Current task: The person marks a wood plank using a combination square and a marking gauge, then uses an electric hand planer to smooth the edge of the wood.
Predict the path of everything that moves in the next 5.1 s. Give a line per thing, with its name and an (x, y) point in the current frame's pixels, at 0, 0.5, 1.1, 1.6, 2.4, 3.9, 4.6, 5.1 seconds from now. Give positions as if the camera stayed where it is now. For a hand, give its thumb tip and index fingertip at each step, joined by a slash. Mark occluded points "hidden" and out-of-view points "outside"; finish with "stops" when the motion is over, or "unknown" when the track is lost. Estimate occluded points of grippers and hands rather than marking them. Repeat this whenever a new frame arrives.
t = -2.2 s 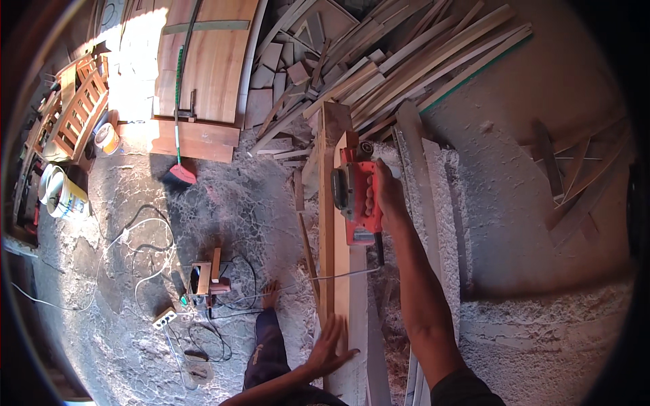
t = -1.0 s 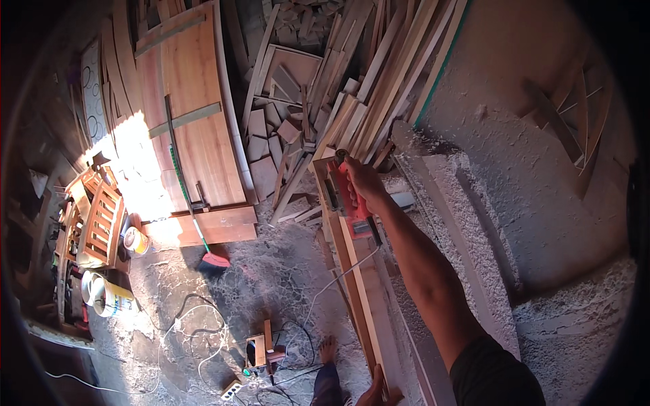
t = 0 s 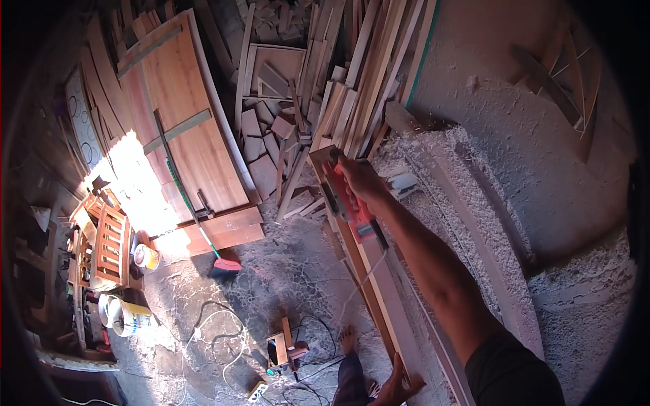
red electric hand planer: (347, 195) (381, 286) (422, 389) (375, 260) (381, 269) (380, 265) (358, 200) outside
short pale wood plank: (376, 274) (388, 311) (378, 280) (392, 304) (395, 309) (384, 286) (382, 273) (381, 285)
left hand: (416, 384)/(390, 358) (417, 398)/(401, 369) (412, 400)/(416, 384) (423, 390)/(399, 361) (421, 401)/(401, 366) (433, 376)/(402, 350) (399, 368)/(376, 347) (423, 374)/(393, 356)
right hand: (341, 157)/(345, 178) (382, 261)/(378, 276) (435, 397)/(429, 404) (376, 229)/(378, 250) (384, 237)/(387, 257) (393, 229)/(394, 251) (381, 184)/(371, 192) (474, 402)/(465, 404)

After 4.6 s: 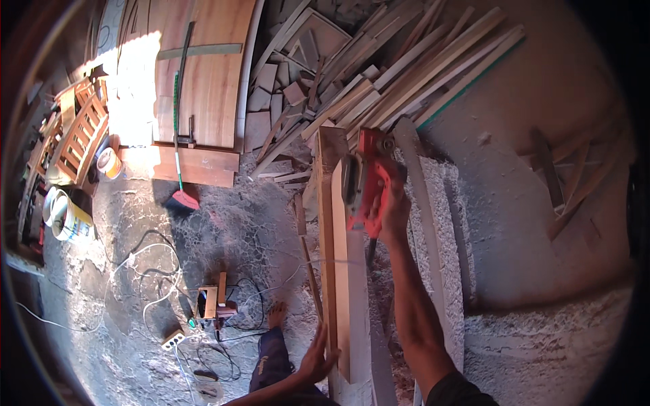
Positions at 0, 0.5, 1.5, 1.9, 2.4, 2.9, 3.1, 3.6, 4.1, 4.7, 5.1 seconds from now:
red electric hand planer: (368, 183) outside outside outside outside outside outside outside (366, 368) (369, 390) (365, 383)
short pale wood plank: (350, 259) (349, 271) (417, 266) (414, 297) (408, 294) (349, 275) (348, 270) (342, 263) (339, 256) (343, 261) (344, 257)
left hand: (338, 353)/(322, 327) (355, 368)/(334, 341) (463, 329)/(435, 297) (422, 334)/(408, 302) (417, 335)/(399, 306) (348, 359)/(335, 335) (345, 359)/(333, 333) (341, 356)/(333, 335) (335, 358)/(334, 349) (330, 352)/(332, 345) (327, 347)/(337, 343)
right hand: (397, 177)/(379, 182) (404, 405)/outside outside outside outside outside outside outside (373, 367)/(364, 373) (375, 391)/(364, 394) (367, 393)/(362, 394)

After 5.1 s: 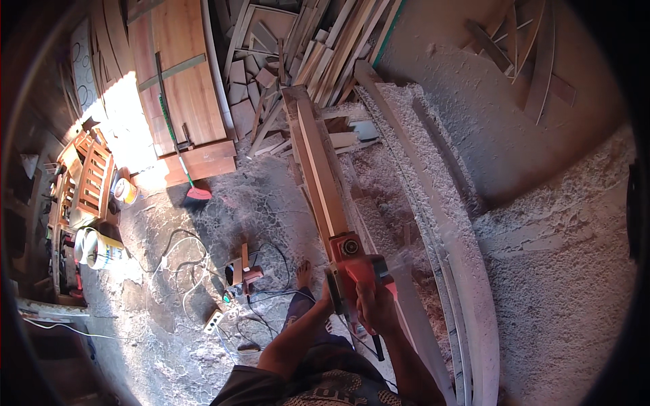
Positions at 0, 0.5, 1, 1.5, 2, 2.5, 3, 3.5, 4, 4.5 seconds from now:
red electric hand planer: (356, 278) (347, 242) (333, 203) (327, 170) (317, 134) (305, 104) (307, 118) (380, 318) (310, 349) (265, 383)
short pale wood plank: (323, 178) (322, 177) (312, 163) (313, 167) (319, 200) (314, 182) (323, 199) (334, 196) stops
left hand: (334, 270)/(344, 265) (349, 290)/(346, 278) (340, 299)/(337, 282) (350, 285)/(317, 254) (350, 291)/(322, 262) (350, 297)/(330, 262) (332, 288)/(321, 265) (244, 252)/(249, 233) (287, 372)/(280, 366) outside/(289, 403)
right hand: (359, 287)/(360, 295) (344, 240)/(348, 262) (329, 188)/(330, 200) (320, 156)/(320, 167) (309, 116)/(309, 131) (297, 85)/(294, 100) (304, 124)/(314, 118) (386, 342)/(384, 329) (311, 372)/(317, 360) (266, 400)/(272, 390)

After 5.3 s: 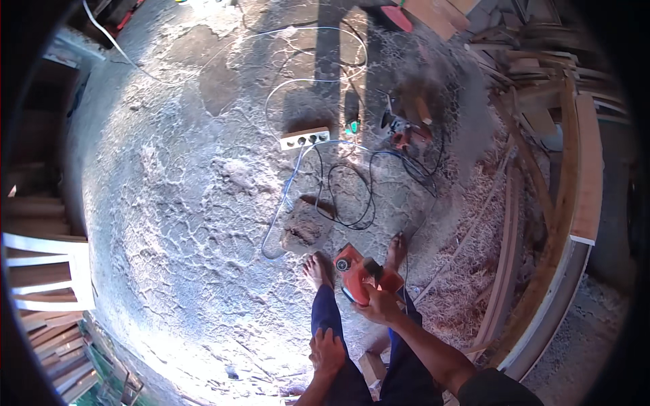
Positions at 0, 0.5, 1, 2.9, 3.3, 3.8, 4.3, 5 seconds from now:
red electric hand planer: (362, 276) (319, 252) (313, 225) hidden hidden hidden hidden hidden
left hand: (339, 339)/(330, 331) (320, 346)/(313, 341) (309, 342)/(304, 337) (63, 113)/(64, 119) unknown
right hand: (351, 306)/(362, 290) (315, 264)/(325, 239) (305, 231)/(314, 223) (165, 22)/(174, 21) (130, 6)/(130, 9) (120, 11)/(121, 11) (121, 16)/(123, 15) (112, 16)/(114, 16)

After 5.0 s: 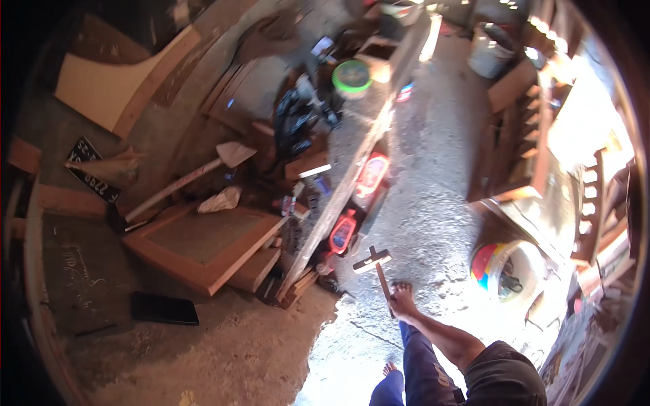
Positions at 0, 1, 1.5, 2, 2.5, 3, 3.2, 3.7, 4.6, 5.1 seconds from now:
wooden marking gauge: (377, 268) outside hidden hidden hidden hidden hidden hidden hidden hidden
left hand: (265, 384)/(233, 395) outside unknown
right hand: (390, 302)/(391, 300) outside unknown

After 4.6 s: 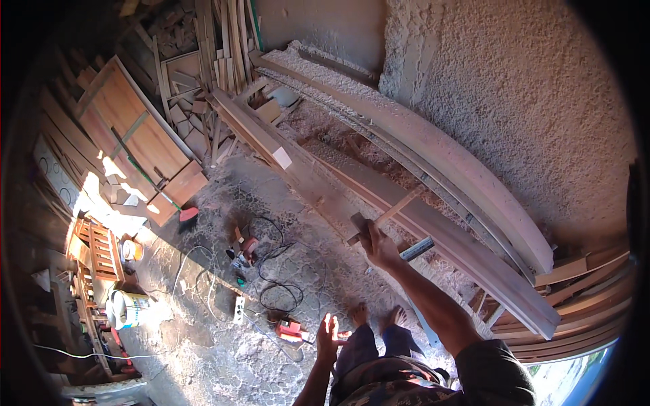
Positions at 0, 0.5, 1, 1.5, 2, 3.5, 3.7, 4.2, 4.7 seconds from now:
wooden marking gauge: (368, 228) (364, 222) (394, 249) (485, 321) (530, 327) (571, 323) (556, 328) (556, 322) (550, 318)
long wood plank: (432, 225) (432, 225) (432, 225) (432, 225) (432, 225) (517, 303) (514, 311) (507, 297) (494, 284)
left hand: (338, 321)/(332, 314) (331, 320)/(327, 314) (344, 292)/(342, 280) (394, 321)/(390, 310) (455, 338)/(453, 331) (545, 340)/(536, 340) (546, 345)/(537, 346) (546, 327)/(534, 330) (519, 324)/(518, 319)
right hand: (365, 240)/(372, 220) (360, 232)/(368, 214) (393, 265)/(396, 247) (495, 327)/(480, 315) (538, 333)/(529, 324) (575, 326)/(571, 316) (561, 329)/(555, 319) (562, 323)/(557, 315) (554, 319)/(549, 310)

